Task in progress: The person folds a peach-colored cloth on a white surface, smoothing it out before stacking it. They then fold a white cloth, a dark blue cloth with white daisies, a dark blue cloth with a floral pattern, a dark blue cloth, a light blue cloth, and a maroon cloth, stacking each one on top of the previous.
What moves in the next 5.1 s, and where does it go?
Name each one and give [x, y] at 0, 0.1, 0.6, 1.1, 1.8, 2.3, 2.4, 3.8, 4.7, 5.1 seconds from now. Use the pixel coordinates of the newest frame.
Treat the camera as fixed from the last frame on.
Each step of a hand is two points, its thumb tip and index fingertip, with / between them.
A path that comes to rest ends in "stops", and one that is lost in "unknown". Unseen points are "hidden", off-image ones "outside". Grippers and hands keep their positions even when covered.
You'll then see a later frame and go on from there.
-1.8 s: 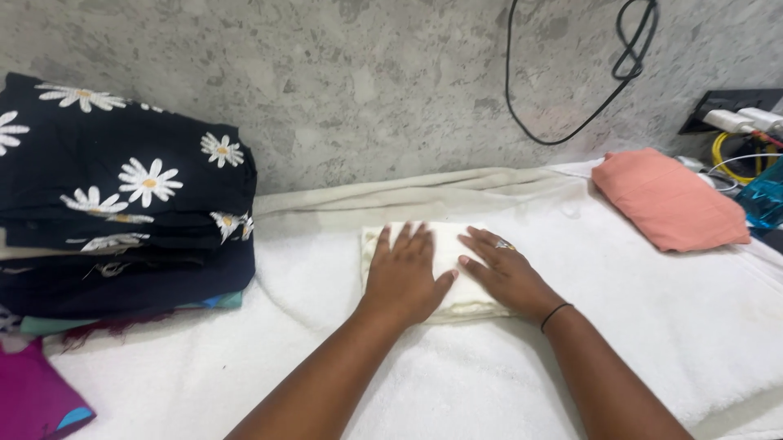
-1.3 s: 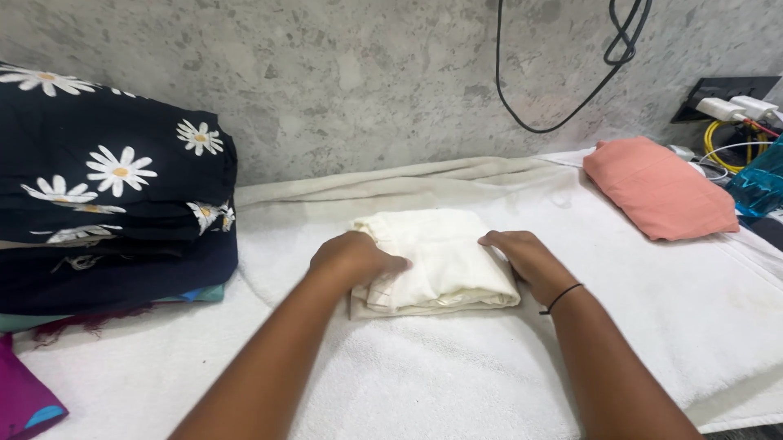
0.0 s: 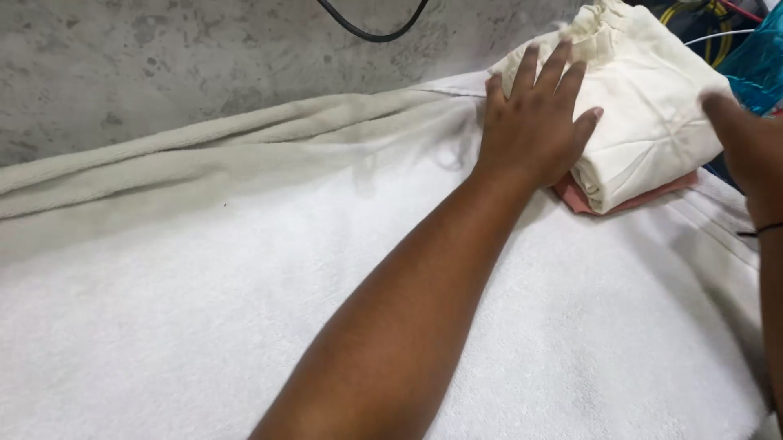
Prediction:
folded cream-white cloth: [626, 108] [627, 105] [600, 120] stops
dark cloth with white daisies: hidden hidden hidden hidden hidden hidden hidden [128, 307] [175, 295] [213, 280]
left hand: [600, 110]/[583, 61] [604, 105]/[586, 59] [419, 198]/[409, 146] [88, 257]/[87, 200] unknown
right hand: [697, 101]/[719, 79] [690, 85]/[714, 67] [525, 158]/[562, 88] [240, 233]/[267, 183] [123, 246]/[175, 207] outside outside [178, 261]/[217, 187] [299, 191]/[364, 187] [336, 227]/[342, 240]

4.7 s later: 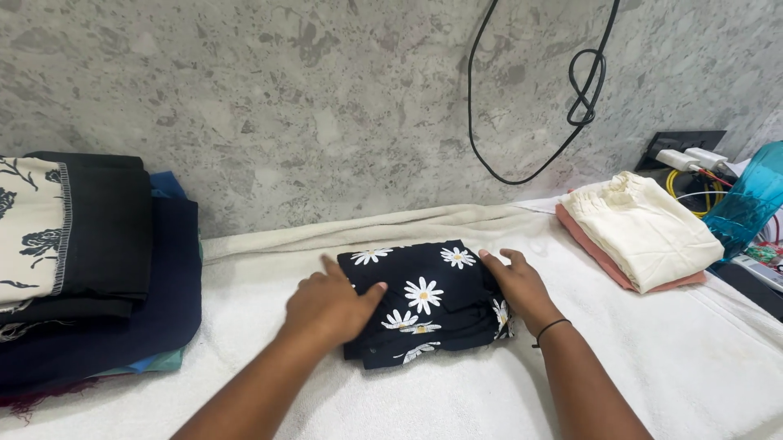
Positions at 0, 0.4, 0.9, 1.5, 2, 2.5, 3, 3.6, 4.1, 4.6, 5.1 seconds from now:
dark cloth with white daisies: [425, 302] [443, 296] [604, 242] [668, 198] [650, 213] stops
black and cream floral cloth: [55, 235] [55, 235] [55, 235] [55, 235] [55, 235] [55, 235] [55, 235] [32, 220] [316, 292] [380, 329] [387, 334]
left hand: [387, 283]/[331, 259] [401, 298]/[393, 282] [548, 218]/[550, 188] [648, 237]/[657, 201] [634, 236]/[630, 204] [583, 249]/[573, 237] [254, 228]/[256, 216] outside [269, 307]/[280, 292] [336, 305]/[309, 257] [364, 307]/[318, 271]
right hand: [482, 253]/[502, 255] [497, 276]/[490, 287] [649, 268]/[641, 260] [686, 223]/[723, 231] [625, 192]/[624, 174] [597, 235]/[597, 196] [376, 289]/[372, 265] [134, 214]/[160, 237] [371, 292]/[361, 288] [396, 279]/[407, 252] [397, 288]/[418, 259]

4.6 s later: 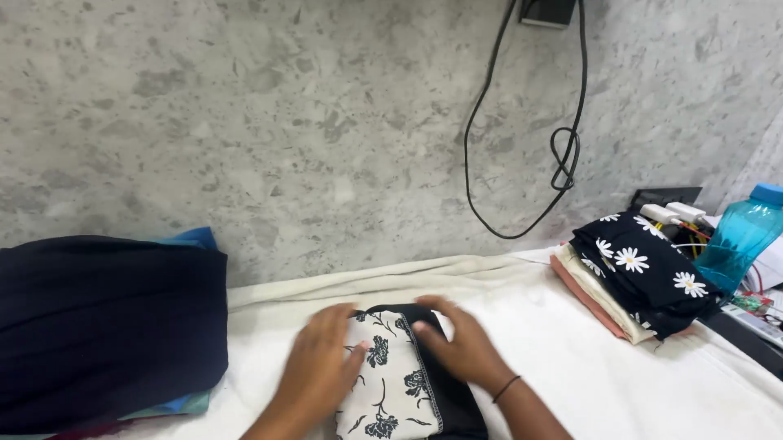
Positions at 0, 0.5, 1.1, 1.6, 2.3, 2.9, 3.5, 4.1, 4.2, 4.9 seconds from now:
black and cream floral cloth: [404, 373] [408, 378] [406, 342] [406, 342] [404, 344] [577, 350] [771, 370] [737, 367] stops
left hand: [364, 349]/[339, 304] [387, 352]/[344, 317] [374, 325]/[345, 295] [387, 338]/[351, 307] [378, 339]/[340, 323] [544, 352]/[505, 301] [720, 307]/[726, 301] [747, 393]/[711, 343] [741, 391]/[699, 340] [335, 316]/[329, 292]
right hand: [416, 325]/[425, 300] [417, 333]/[434, 306] [437, 315]/[448, 287] [420, 329]/[425, 297] [437, 325]/[452, 314] [622, 337]/[617, 314] outside [734, 361]/[729, 338] [737, 361]/[734, 337] [467, 355]/[454, 342]

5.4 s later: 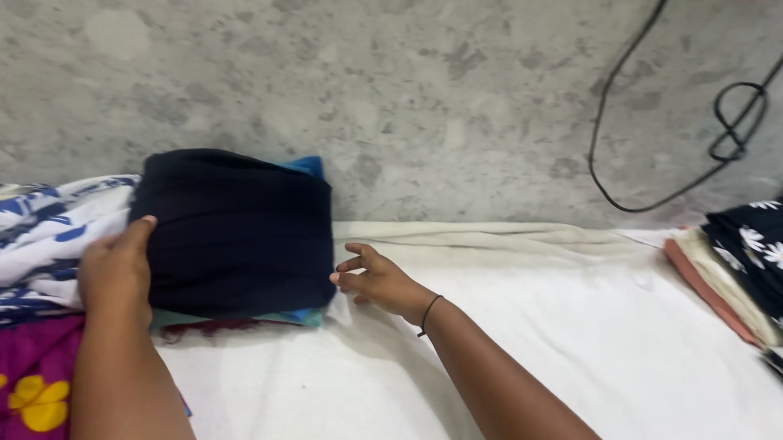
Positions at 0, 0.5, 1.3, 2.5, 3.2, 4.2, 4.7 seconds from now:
folded navy and blue cloth bundle: [235, 232] [258, 232] [378, 258] [593, 344] outside outside outside
left hand: [149, 219]/[142, 236] [217, 209]/[207, 216] [360, 235]/[355, 249] [582, 320]/[565, 322] outside outside [467, 285]/[455, 253]
right hand: [332, 277]/[345, 251] [327, 238]/[333, 255] [428, 255]/[418, 272] [642, 338]/[635, 338] outside outside [643, 295]/[652, 283]

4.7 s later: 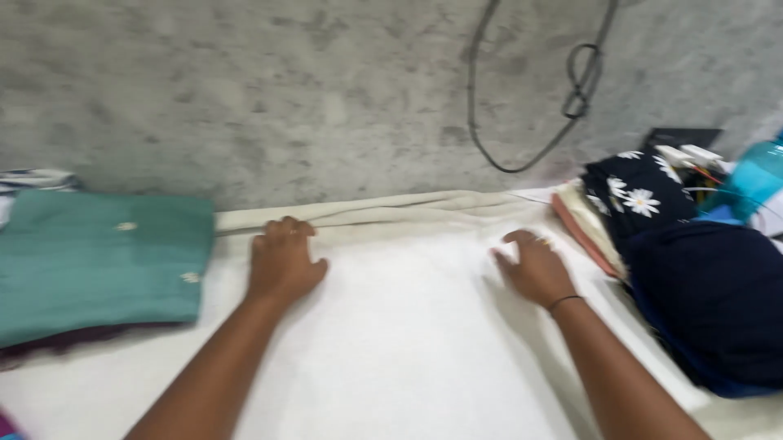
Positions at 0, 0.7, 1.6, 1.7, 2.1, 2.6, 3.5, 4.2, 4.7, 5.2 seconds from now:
folded light teal cloth: [100, 260] [30, 263] [372, 287] [359, 294] [357, 297] [357, 297] [360, 290] [651, 219] [603, 183] [600, 182]
left hand: [323, 267]/[311, 234] [112, 231]/[103, 232] [339, 333]/[343, 297] [335, 313]/[338, 287] [373, 274]/[335, 244] [357, 271]/[333, 241] [308, 290]/[291, 292] [590, 217]/[557, 178] [580, 195]/[560, 162] [588, 235]/[578, 212]
right hand: [496, 256]/[506, 243] [157, 233]/[181, 246] [417, 255]/[433, 245] [430, 243]/[450, 227] [373, 263]/[377, 242] [372, 263]/[377, 243] [396, 273]/[422, 273] [693, 209]/[693, 199] [629, 176]/[660, 163] [631, 192]/[648, 177]

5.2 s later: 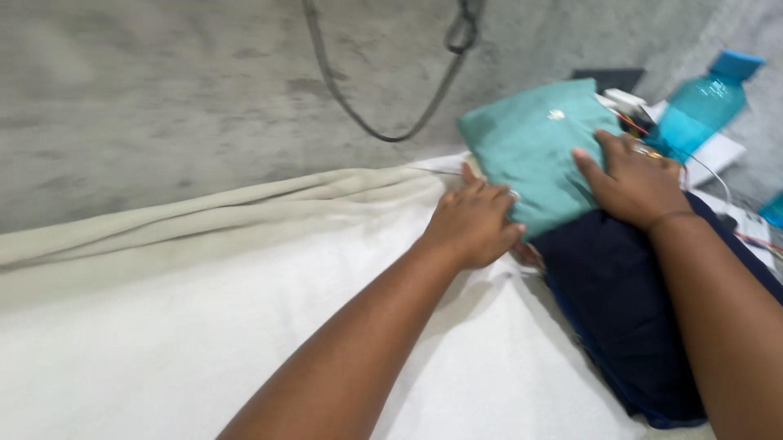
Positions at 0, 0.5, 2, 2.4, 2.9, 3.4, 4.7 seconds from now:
maroon patterned cloth: outside outside outside outside [28, 325] [60, 332] [164, 367]
left hand: [523, 227]/[511, 192] [265, 277]/[253, 242] outside [18, 312]/[145, 302] outside outside [96, 387]/[72, 301]
right hand: [578, 158]/[600, 135] [332, 267]/[348, 243] [102, 244]/[102, 248] outside [140, 237]/[132, 234] [156, 277]/[165, 285] [152, 351]/[164, 281]

